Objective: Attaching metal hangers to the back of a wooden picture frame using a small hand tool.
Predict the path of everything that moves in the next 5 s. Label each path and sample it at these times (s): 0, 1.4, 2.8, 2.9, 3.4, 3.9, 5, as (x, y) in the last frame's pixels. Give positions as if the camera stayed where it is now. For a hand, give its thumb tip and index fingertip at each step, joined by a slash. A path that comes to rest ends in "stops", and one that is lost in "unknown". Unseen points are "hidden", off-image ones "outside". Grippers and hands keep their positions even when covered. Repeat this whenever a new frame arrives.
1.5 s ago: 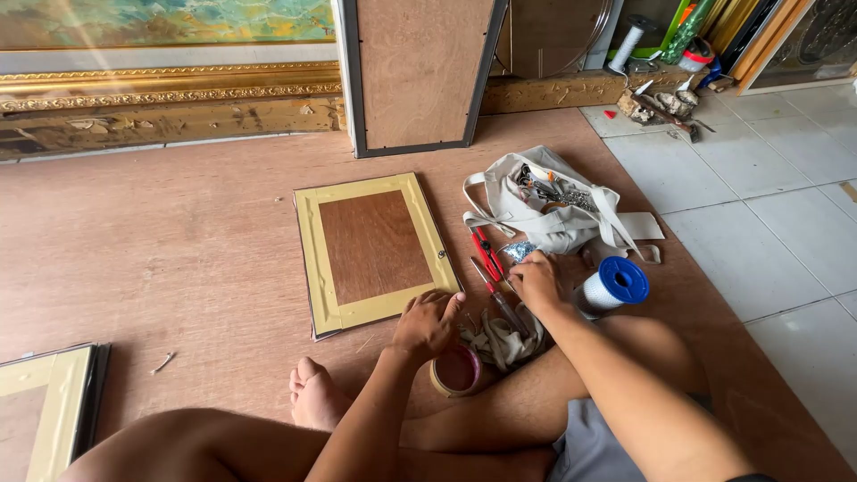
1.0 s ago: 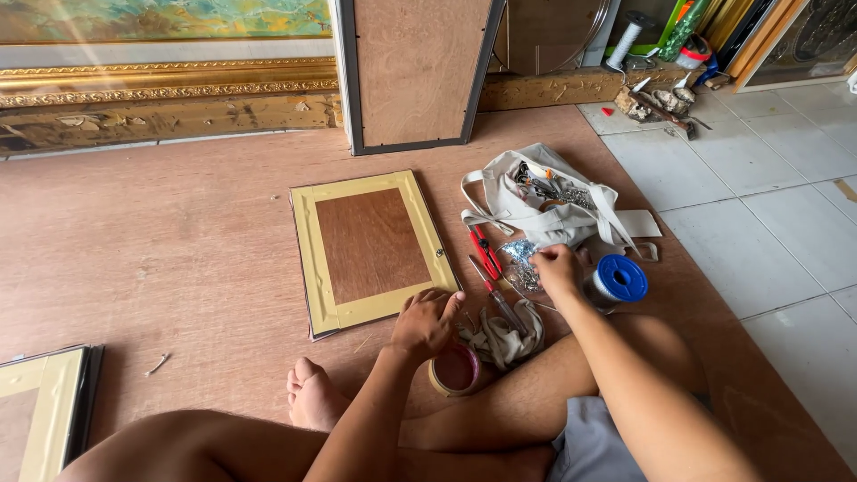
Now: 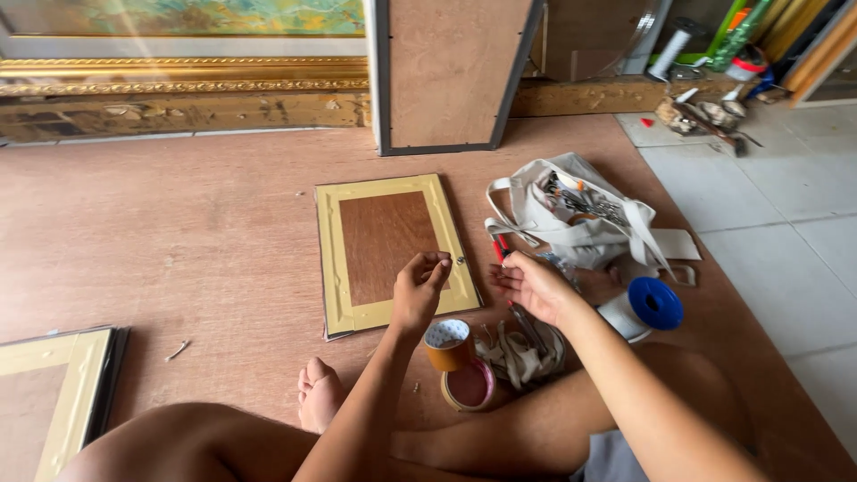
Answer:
left hand: (448, 261)/(450, 256) (438, 268)/(440, 263) (438, 269)/(441, 268) (438, 271)/(441, 269) (441, 271)/(444, 271) (433, 270)/(437, 275) (416, 267)/(407, 267)
right hand: (500, 263)/(502, 263) (444, 270)/(443, 274) (447, 271)/(440, 278) (447, 268)/(441, 274) (446, 268)/(442, 275) (442, 277)/(439, 277) (458, 270)/(437, 259)

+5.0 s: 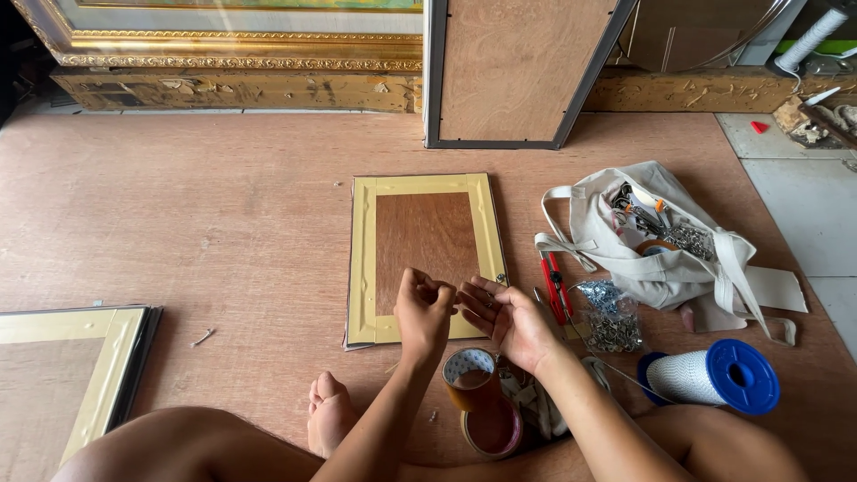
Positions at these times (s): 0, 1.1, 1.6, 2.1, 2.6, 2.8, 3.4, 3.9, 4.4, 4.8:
left hand: (446, 291)/(436, 289) (467, 299)/(470, 298) (468, 296)/(473, 295) (466, 295)/(470, 295) (470, 300)/(474, 302) (470, 301)/(471, 302) (463, 295)/(470, 298) (475, 295)/(475, 295) (349, 269)/(350, 275) (358, 269)/(366, 276)
right hand: (495, 297)/(473, 279) (473, 297)/(474, 305) (473, 295)/(471, 302) (474, 294)/(469, 304) (481, 294)/(476, 305) (478, 295)/(475, 307) (469, 300)/(466, 304) (490, 286)/(480, 296) (514, 295)/(507, 291) (520, 312)/(513, 310)

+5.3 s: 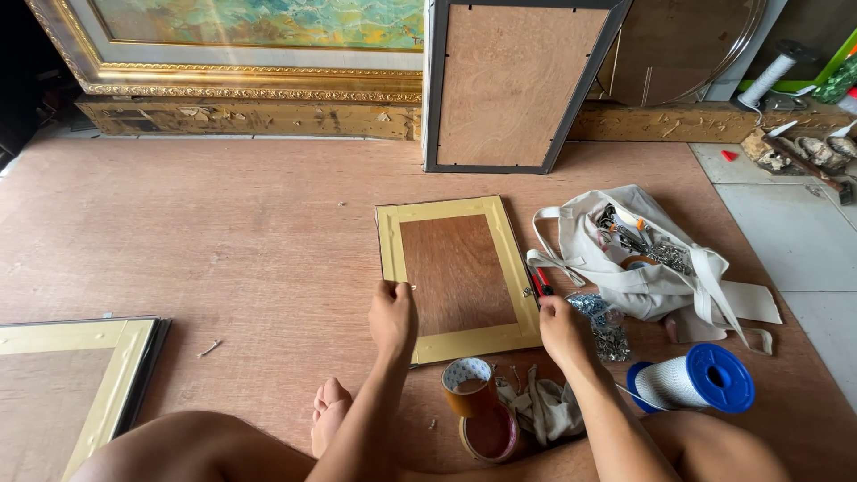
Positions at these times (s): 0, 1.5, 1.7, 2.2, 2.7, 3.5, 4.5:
small silver metal hanger: (411, 287) (461, 305) (463, 305) (465, 309) (467, 303) (451, 292) (465, 296)
left hand: (406, 290)/(409, 294) (454, 306)/(455, 308) (456, 306)/(457, 308) (459, 311)/(459, 311) (458, 305)/(459, 305) (443, 297)/(446, 297) (456, 296)/(461, 303)
right hand: (542, 314)/(533, 310) (488, 313)/(491, 315) (485, 316)/(489, 319) (485, 315)/(482, 312) (478, 299)/(475, 304) (460, 340)/(460, 336) (468, 317)/(462, 316)

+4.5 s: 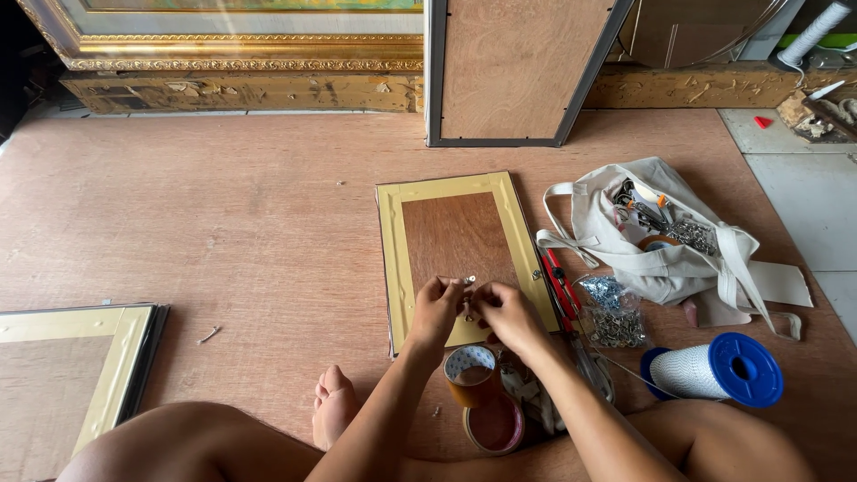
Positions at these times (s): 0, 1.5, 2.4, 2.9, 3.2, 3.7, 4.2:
right hand: (473, 303)/(467, 302) (482, 289)/(476, 276) (475, 316)/(475, 319) (482, 283)/(484, 272) (477, 282)/(478, 278) (478, 283)/(476, 276) (485, 280)/(480, 272)

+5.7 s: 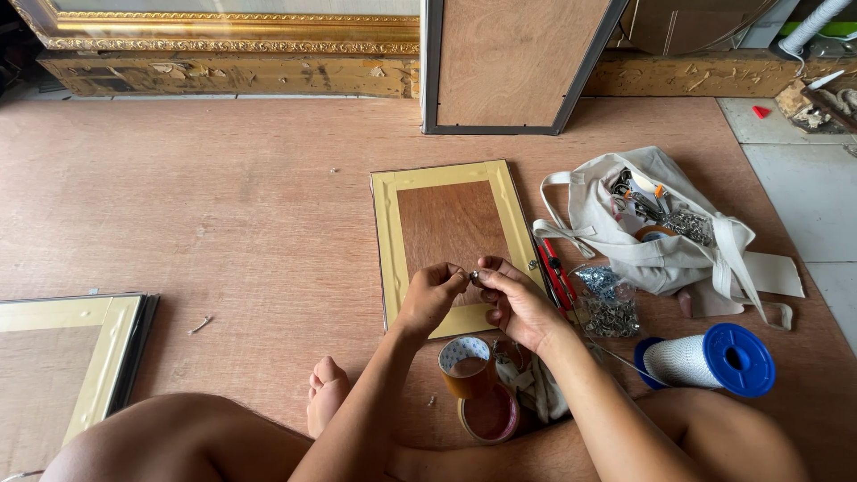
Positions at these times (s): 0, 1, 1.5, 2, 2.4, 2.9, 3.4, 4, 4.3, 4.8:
left hand: (466, 276)/(469, 284) (467, 284)/(463, 269) (470, 285)/(473, 278) (472, 287)/(473, 279) (475, 283)/(476, 275) (473, 287)/(469, 278) (468, 281)/(471, 272) (457, 281)/(457, 271) (457, 282)/(450, 269) (472, 288)/(472, 273)
right hand: (479, 273)/(480, 263) (483, 276)/(474, 266) (480, 277)/(481, 267) (478, 278)/(481, 263) (479, 277)/(484, 266) (473, 286)/(480, 273) (475, 278)/(474, 269) (462, 277)/(459, 268) (461, 280)/(458, 271) (477, 276)/(470, 279)

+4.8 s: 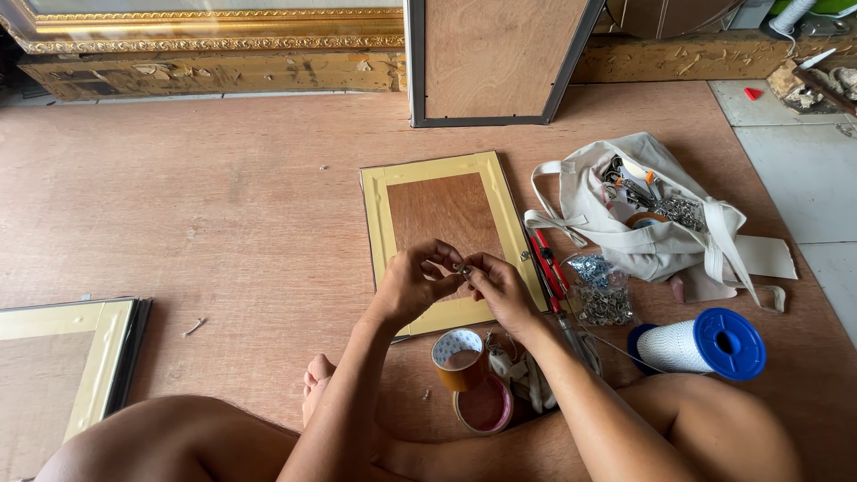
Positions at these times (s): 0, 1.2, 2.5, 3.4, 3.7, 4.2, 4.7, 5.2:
left hand: (462, 282)/(462, 266) (455, 269)/(455, 265) (446, 277)/(445, 272) (449, 279)/(448, 274) (470, 285)/(455, 272) (451, 274)/(452, 272) (459, 265)/(461, 261) (478, 282)/(481, 280)
right hand: (468, 270)/(460, 272) (464, 271)/(465, 276) (457, 275)/(449, 262) (456, 276)/(452, 274) (461, 274)/(457, 274) (459, 275)/(457, 274) (468, 268)/(463, 272) (608, 276)/(607, 280)

